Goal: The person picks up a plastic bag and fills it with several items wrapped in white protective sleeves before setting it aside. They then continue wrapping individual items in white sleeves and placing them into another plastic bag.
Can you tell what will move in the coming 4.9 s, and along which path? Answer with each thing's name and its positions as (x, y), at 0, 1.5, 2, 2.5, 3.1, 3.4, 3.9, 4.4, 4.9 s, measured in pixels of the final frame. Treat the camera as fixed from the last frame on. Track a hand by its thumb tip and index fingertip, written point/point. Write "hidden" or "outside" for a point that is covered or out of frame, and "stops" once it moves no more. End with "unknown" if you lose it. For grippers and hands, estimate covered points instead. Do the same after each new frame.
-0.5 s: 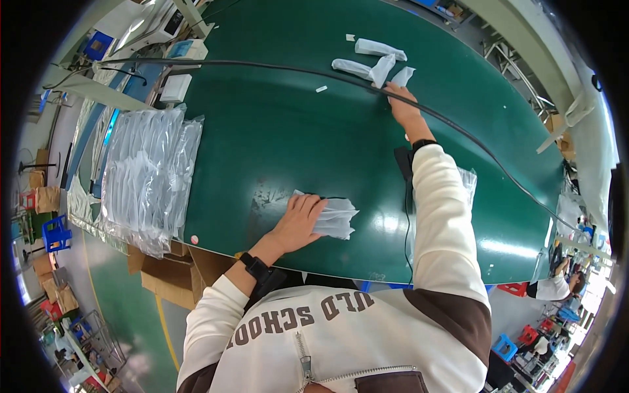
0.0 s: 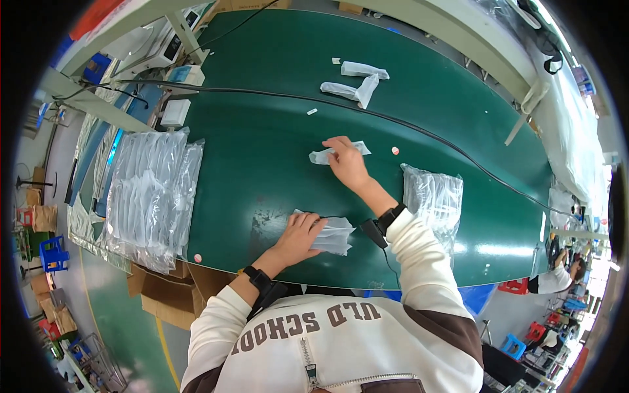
single item in white sleeve: (339, 152) (375, 190) (335, 200) hidden hidden hidden hidden hidden hidden
bunch of white-sleeved items: (325, 234) (330, 244) (326, 246) (324, 242) (368, 278) (424, 292) (421, 231) (424, 226) (361, 200)
clear plastic bag partly filled with sleeved items: (432, 206) (432, 206) (432, 206) (432, 206) (432, 206) (432, 206) (434, 213) (428, 209) (360, 186)
left hand: (320, 251)/(327, 221) (318, 255)/(334, 231) (315, 256)/(330, 233) (311, 254)/(330, 231) (350, 286)/(373, 268) (411, 289)/(427, 273) (416, 263)/(416, 261) (405, 269)/(406, 268) (342, 264)/(344, 265)
right hand: (334, 155)/(332, 145) (368, 187)/(369, 189) (347, 221)/(354, 208) (324, 262)/(336, 230) (360, 293)/(379, 266) (410, 309)/(433, 294) (412, 243)/(430, 235) (414, 237)/(443, 231) (349, 212)/(381, 194)

